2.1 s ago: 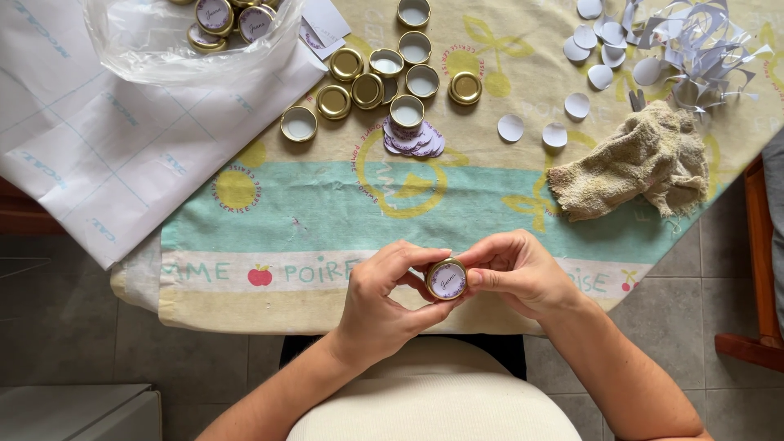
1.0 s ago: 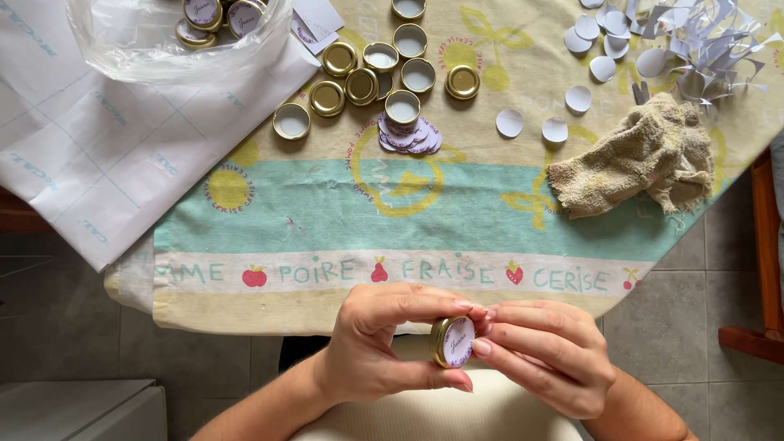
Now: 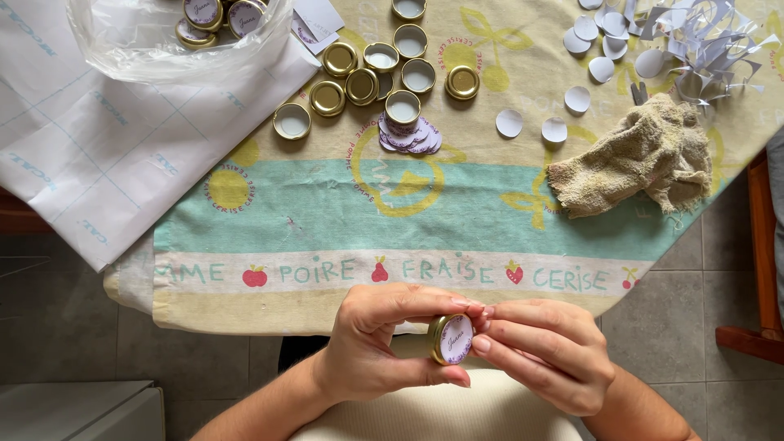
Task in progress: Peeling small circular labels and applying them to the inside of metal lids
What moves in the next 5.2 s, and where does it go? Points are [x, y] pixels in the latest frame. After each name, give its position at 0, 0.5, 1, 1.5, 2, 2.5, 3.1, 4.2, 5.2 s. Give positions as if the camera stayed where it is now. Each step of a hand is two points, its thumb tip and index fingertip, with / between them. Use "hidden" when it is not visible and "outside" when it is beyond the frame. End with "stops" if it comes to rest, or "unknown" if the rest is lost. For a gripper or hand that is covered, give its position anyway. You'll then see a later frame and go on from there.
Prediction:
gold metal lid with purple label: [451, 339] [450, 337] [446, 333] [445, 313] [439, 313] [440, 305] [443, 290] [265, 38] hidden
gold metal lid: [292, 120] [292, 120] [292, 120] [292, 120] [292, 120] [292, 120] [292, 120] [292, 120] [275, 130]
left hand: [466, 385]/[467, 306] [465, 381]/[467, 306] [442, 385]/[464, 301] [447, 360]/[458, 287] [444, 358]/[455, 286] [438, 341]/[451, 269] [453, 317]/[462, 267] [309, 243]/[322, 211] [287, 156]/[282, 123]
right hand: [491, 360]/[480, 339] [489, 361]/[474, 336] [464, 353]/[463, 336] [453, 328]/[446, 330] [443, 335]/[428, 311] [446, 324]/[451, 264] [447, 303]/[453, 271] [261, 68]/[264, 20] [646, 238]/[660, 217]

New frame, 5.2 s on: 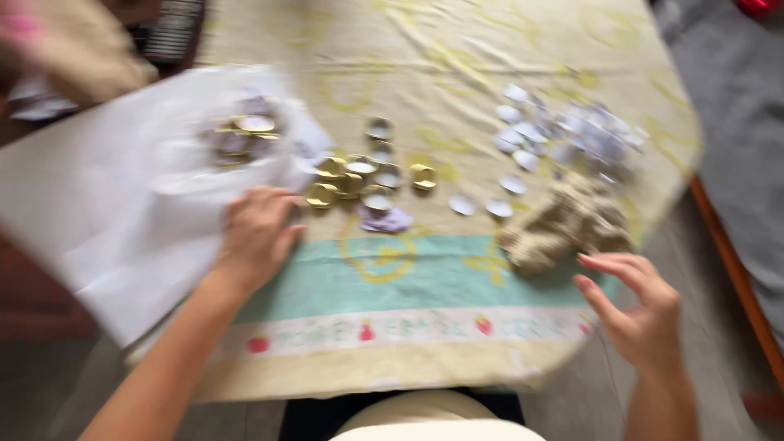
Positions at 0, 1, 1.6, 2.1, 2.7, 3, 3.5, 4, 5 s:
gold metal lid: [292, 213] hidden [475, 235] [443, 282] [421, 303] [478, 277] hidden hidden [430, 313]
beige rag: [564, 225] [564, 225] [564, 225] [564, 225] [564, 225] [574, 202] [578, 225] [578, 229] [595, 212]
left hand: [300, 232]/[297, 207] [516, 190]/[574, 220] [438, 188]/[498, 217] [406, 219]/[453, 253] [416, 324]/[426, 281] [476, 295]/[479, 264] [522, 261]/[527, 188] [520, 267]/[524, 199] [375, 205]/[368, 191]
right hand: [580, 279]/[585, 262] [530, 265]/[540, 205] [461, 375]/[461, 370] [435, 304]/[443, 263] [543, 260]/[541, 236] [578, 208]/[570, 208] [542, 266]/[541, 252] [547, 261]/[540, 241] [423, 182]/[418, 180]

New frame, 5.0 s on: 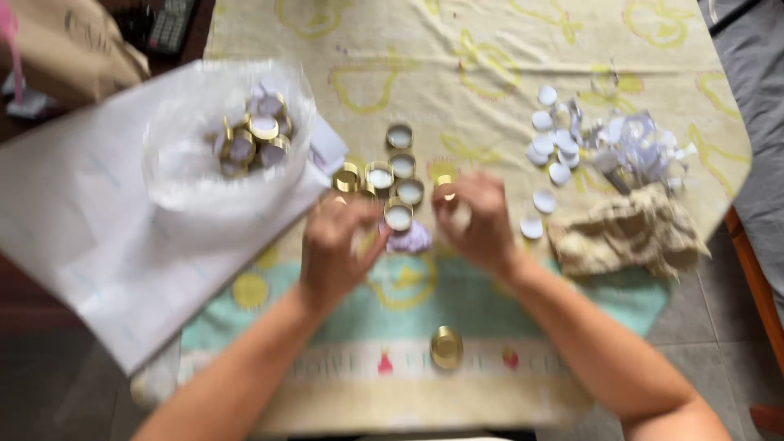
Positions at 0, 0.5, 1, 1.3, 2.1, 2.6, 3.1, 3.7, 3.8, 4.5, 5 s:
round purple and white label: hidden hidden hidden [408, 235] [417, 262] [422, 261] [422, 260] [428, 272] [427, 272] [433, 281] [430, 289]
left hand: [387, 229]/[380, 215] [399, 245]/[394, 231] [403, 246]/[396, 233] [402, 244]/[397, 235] [406, 258]/[409, 261] [409, 265]/[420, 261] [419, 274]/[424, 261] [419, 295]/[422, 274] [420, 295]/[421, 277] [425, 297]/[429, 280] [418, 309]/[425, 292]
right hand: [437, 202]/[433, 202] [411, 236]/[405, 218] [421, 228]/[421, 212] [417, 241]/[417, 229] [429, 263]/[431, 254] [436, 266]/[439, 255] [430, 267]/[430, 257] [447, 292]/[426, 277] [447, 293]/[426, 278] [437, 293]/[440, 281] [459, 321]/[440, 305]

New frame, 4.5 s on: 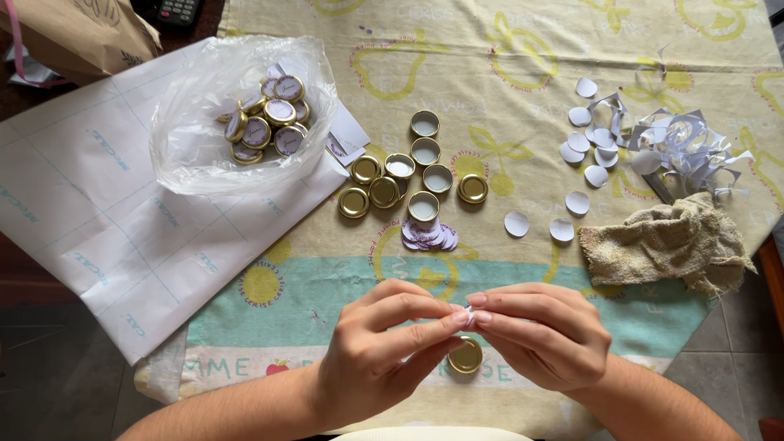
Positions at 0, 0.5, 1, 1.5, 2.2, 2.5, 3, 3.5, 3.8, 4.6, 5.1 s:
left hand: [459, 337]/[467, 319] [450, 352]/[461, 333] [448, 353]/[462, 333] [448, 352]/[461, 333] [451, 351]/[460, 332] [451, 353]/[460, 334] [452, 351]/[461, 332] [448, 351]/[461, 335] [449, 353]/[461, 334] [430, 358]/[461, 331] [451, 329]/[450, 326]
right hand: [472, 327]/[476, 315] [498, 367]/[474, 343] [496, 369]/[472, 345] [494, 370]/[471, 346] [493, 367]/[470, 343] [494, 368]/[471, 344] [500, 371]/[469, 343] [502, 371]/[474, 346] [505, 374]/[474, 346] [496, 363]/[470, 340] [491, 355]/[466, 327]

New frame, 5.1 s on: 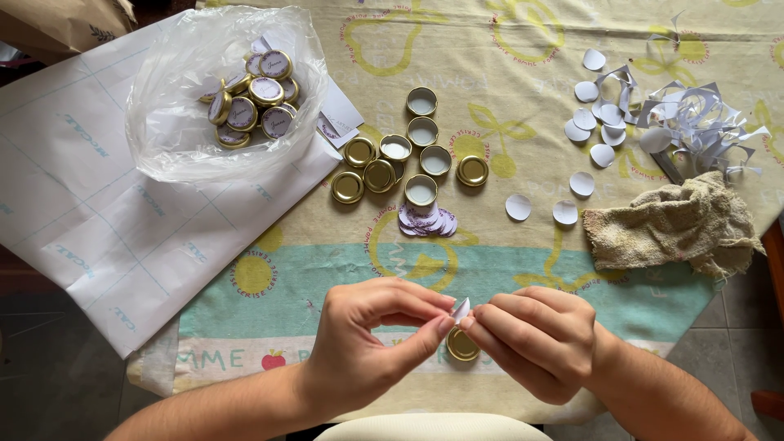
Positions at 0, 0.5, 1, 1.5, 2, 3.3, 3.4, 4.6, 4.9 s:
round purple and white label: [461, 310] [425, 262] [452, 299] [464, 272] [470, 340] [469, 341] [469, 340] [467, 345] [465, 350]
round white backing paper: [466, 315] [543, 238] [601, 181] stops
left hand: [451, 323]/[451, 320] [406, 260]/[409, 261] [442, 294]/[451, 307] [444, 277]/[458, 294] [451, 366]/[440, 358] [461, 355]/[460, 346] [460, 354]/[460, 345] [457, 355]/[459, 346] [454, 358]/[455, 349]
right hand: [494, 350]/[467, 320] [589, 186]/[600, 195] [472, 274]/[481, 269] [478, 279]/[482, 282] [484, 345]/[487, 350] [478, 342]/[484, 352] [477, 342]/[485, 352] [499, 361]/[477, 341] [510, 353]/[486, 329]

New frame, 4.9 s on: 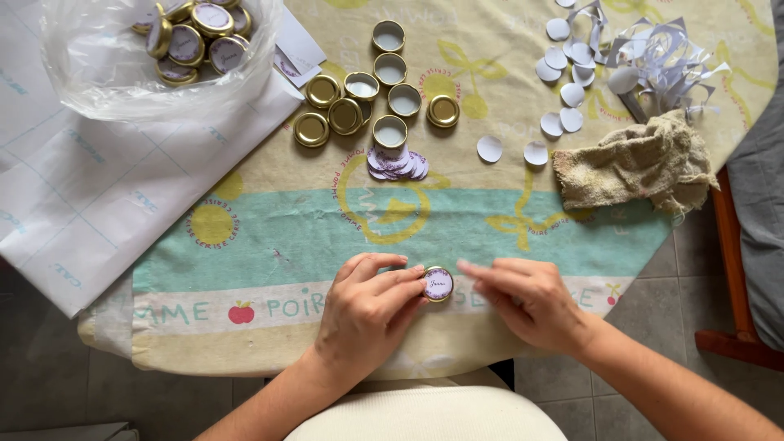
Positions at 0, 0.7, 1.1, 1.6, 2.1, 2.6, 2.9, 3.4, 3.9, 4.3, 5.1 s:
left hand: [427, 293]/[427, 284] [433, 296]/[418, 251] [431, 297]/[416, 248] stops
right hand: [482, 287]/[458, 265] [459, 304]/[435, 282] [450, 295]/[424, 280] [449, 293]/[423, 276] [464, 294]/[438, 272] [468, 297]/[446, 273] [468, 300]/[449, 273] [465, 312]/[439, 290] [467, 304]/[429, 285] [463, 305]/[434, 291] [466, 311]/[436, 292]

